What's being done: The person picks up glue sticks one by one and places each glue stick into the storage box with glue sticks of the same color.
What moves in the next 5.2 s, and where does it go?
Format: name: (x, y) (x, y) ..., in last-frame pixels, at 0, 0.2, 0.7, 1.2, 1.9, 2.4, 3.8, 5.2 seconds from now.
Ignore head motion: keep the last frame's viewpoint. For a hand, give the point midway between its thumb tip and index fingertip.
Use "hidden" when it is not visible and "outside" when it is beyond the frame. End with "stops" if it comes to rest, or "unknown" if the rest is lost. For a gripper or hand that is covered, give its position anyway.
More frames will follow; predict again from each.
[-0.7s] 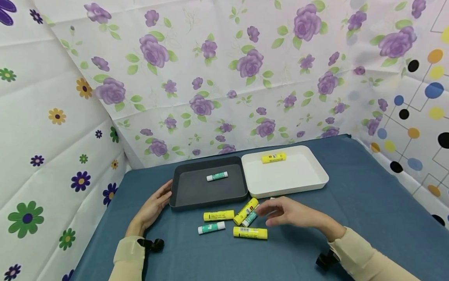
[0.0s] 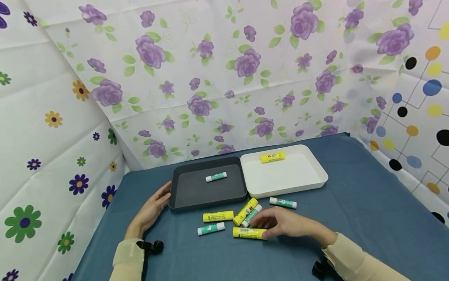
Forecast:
yellow glue stick: (250, 233) (250, 233) (250, 234) (253, 234) (258, 221) (266, 208) (278, 172) (278, 153)
right hand: (252, 227) (252, 228) (251, 229) (252, 231) (258, 218) (266, 205) (279, 171) (278, 152)

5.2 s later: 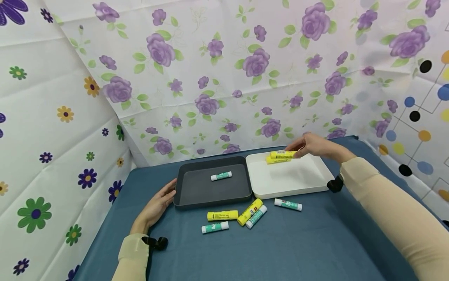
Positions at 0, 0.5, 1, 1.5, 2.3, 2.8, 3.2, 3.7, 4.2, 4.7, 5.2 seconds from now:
yellow glue stick: (284, 155) (285, 155) (286, 155) (287, 159) (289, 162) stops
right hand: (285, 153) (285, 152) (286, 152) (287, 156) (288, 159) (289, 160) (288, 157) (288, 149) (283, 153) (282, 166) (287, 180)

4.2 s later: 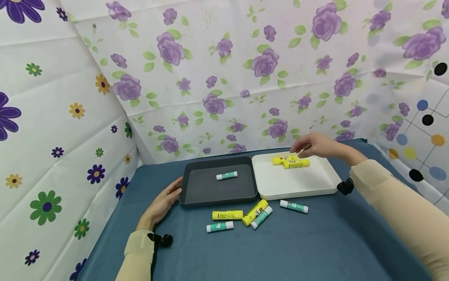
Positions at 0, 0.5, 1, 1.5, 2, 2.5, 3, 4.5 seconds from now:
right hand: (290, 154) (289, 167) (294, 181) (297, 194) (297, 203) (295, 204) stops

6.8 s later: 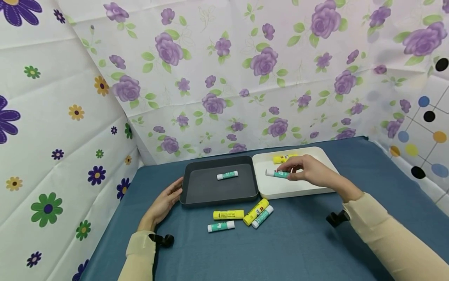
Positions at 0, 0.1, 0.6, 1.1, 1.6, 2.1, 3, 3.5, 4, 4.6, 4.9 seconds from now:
green and white glue stick: (279, 174) (278, 173) (269, 167) (257, 161) (243, 158) (237, 160) (232, 162) (230, 163) (233, 168) stops
right hand: (277, 174) (276, 173) (267, 166) (256, 161) (243, 157) (238, 159) (233, 160) (230, 161) (232, 165) stops

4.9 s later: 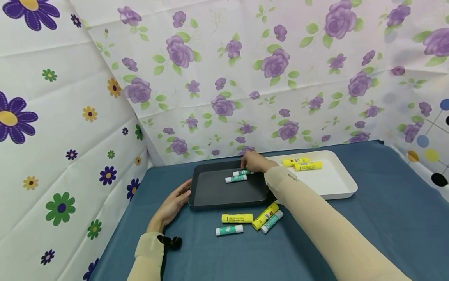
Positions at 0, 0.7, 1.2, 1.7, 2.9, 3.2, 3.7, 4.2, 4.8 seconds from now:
right hand: (243, 167) (243, 165) (243, 162) (248, 166) (270, 192) (277, 202) (277, 209) (276, 211) (275, 218)

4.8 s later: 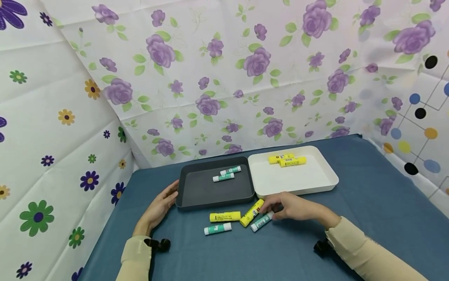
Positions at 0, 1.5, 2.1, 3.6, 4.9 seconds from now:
green and white glue stick: (262, 222) (264, 213) (261, 203) (230, 160) (219, 171)
right hand: (261, 214) (262, 210) (260, 200) (231, 159) (220, 170)

